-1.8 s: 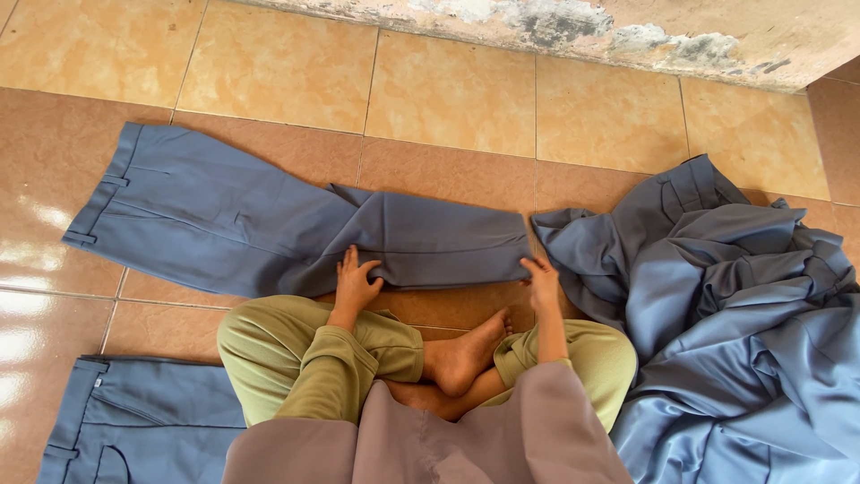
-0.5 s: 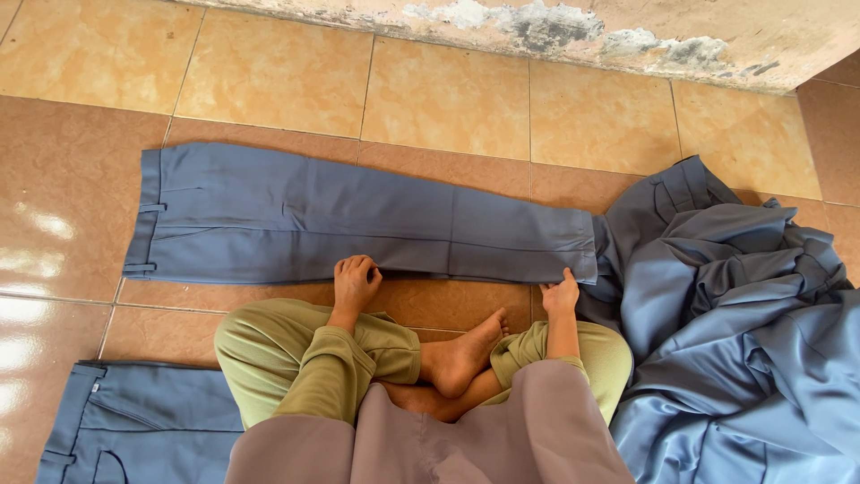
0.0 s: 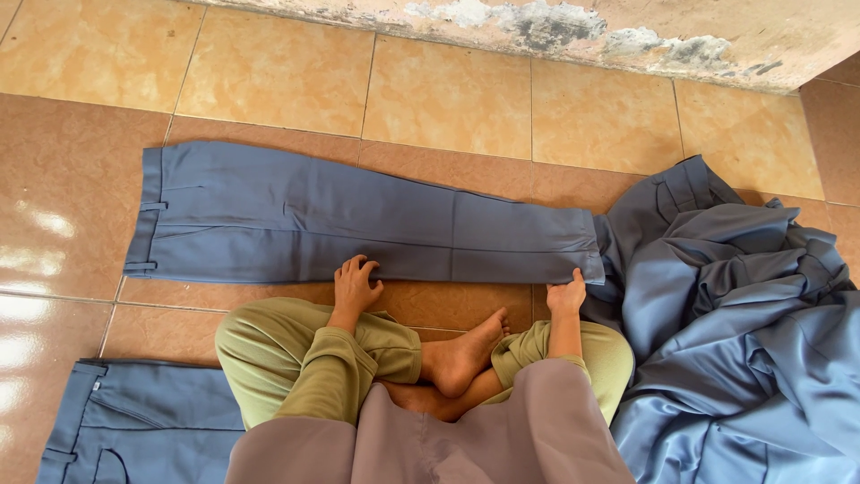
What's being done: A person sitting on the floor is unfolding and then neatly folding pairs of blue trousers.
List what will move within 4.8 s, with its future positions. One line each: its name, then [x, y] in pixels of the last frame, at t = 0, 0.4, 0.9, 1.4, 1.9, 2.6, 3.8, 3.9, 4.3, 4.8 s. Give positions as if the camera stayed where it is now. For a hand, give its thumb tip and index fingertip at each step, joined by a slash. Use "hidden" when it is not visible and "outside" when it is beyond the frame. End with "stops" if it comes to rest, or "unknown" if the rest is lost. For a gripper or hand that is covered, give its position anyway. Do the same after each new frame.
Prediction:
blue trousers: [355, 222] [364, 225] [332, 226] [319, 218] [305, 217] [394, 226] [457, 233] [453, 232] [417, 229] [401, 227]
left hand: [378, 283]/[375, 265] [389, 291]/[388, 272] [396, 259]/[387, 256] [387, 243]/[382, 230] [322, 246]/[311, 235] [366, 259]/[353, 233] [360, 266]/[337, 240] [360, 263]/[338, 239] [397, 241]/[400, 241] [376, 234]/[375, 226]
right hand: [580, 261]/[577, 272] [594, 260]/[590, 269] [467, 271]/[463, 251] [417, 275]/[419, 252] [450, 266]/[444, 260] [557, 258]/[569, 249] [588, 266]/[606, 260] [574, 263]/[586, 252] [474, 262]/[472, 238] [426, 277]/[423, 257]

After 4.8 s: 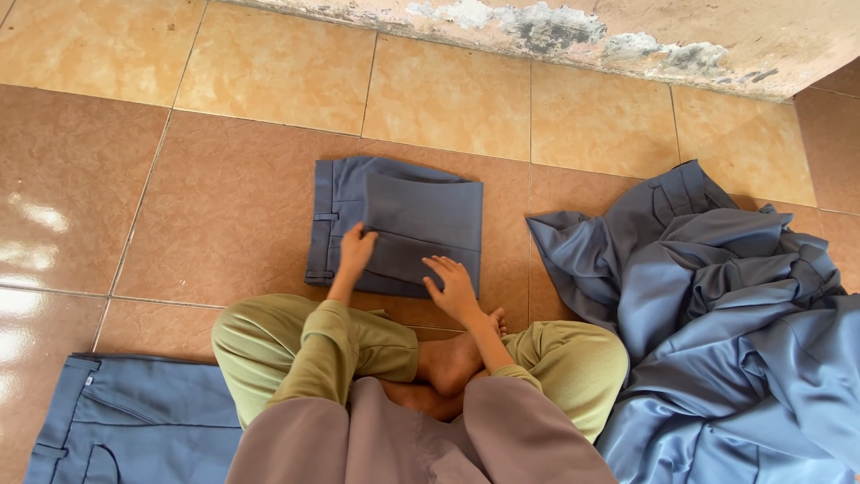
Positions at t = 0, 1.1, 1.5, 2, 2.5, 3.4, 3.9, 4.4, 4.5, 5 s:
blue trousers: [399, 229] [405, 229] [403, 225] [417, 224] [417, 225] [415, 233] [415, 233] [417, 230] [420, 228] [482, 190]
left hand: [374, 235]/[373, 227] [347, 261]/[340, 232] [397, 309]/[399, 272] [366, 270]/[351, 259] [371, 278]/[370, 258] [363, 282]/[356, 277] [358, 275]/[351, 282] [407, 309]/[388, 253] [400, 310]/[394, 253] [490, 296]/[487, 270]
right hand: [424, 278]/[421, 258] [428, 294]/[421, 277] [447, 285]/[453, 260] [456, 273]/[471, 263] [444, 277]/[461, 268] [434, 294]/[444, 280] [444, 276]/[456, 276] [450, 276]/[477, 257] [455, 266]/[480, 249] [408, 238]/[415, 208]

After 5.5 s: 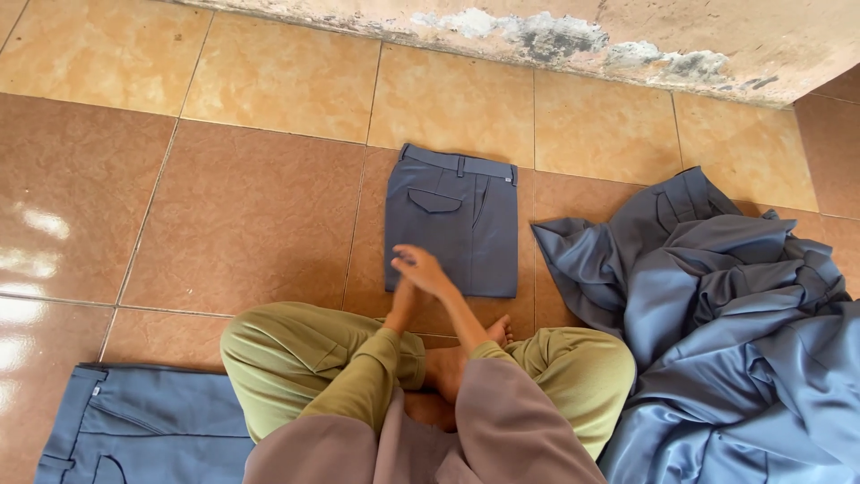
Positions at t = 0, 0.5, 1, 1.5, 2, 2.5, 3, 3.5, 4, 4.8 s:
blue trousers: [453, 223] [454, 220] [419, 244] [415, 245] [417, 248] [420, 253] [419, 250] [290, 269] outside outside
left hand: [424, 270]/[414, 255] [410, 260]/[391, 256] [375, 283]/[353, 276] [344, 255]/[341, 254] [370, 263]/[355, 256] [373, 252]/[374, 254] [350, 250]/[361, 237] [189, 340]/[198, 302] outside outside
right hand: [391, 261]/[393, 248] [491, 273]/[514, 259] [460, 289]/[488, 267] [478, 265]/[486, 262] [458, 274]/[475, 257] [465, 252]/[474, 258] [488, 246]/[485, 241] [393, 237]/[383, 228] [87, 376]/[83, 365] [140, 407]/[144, 386]

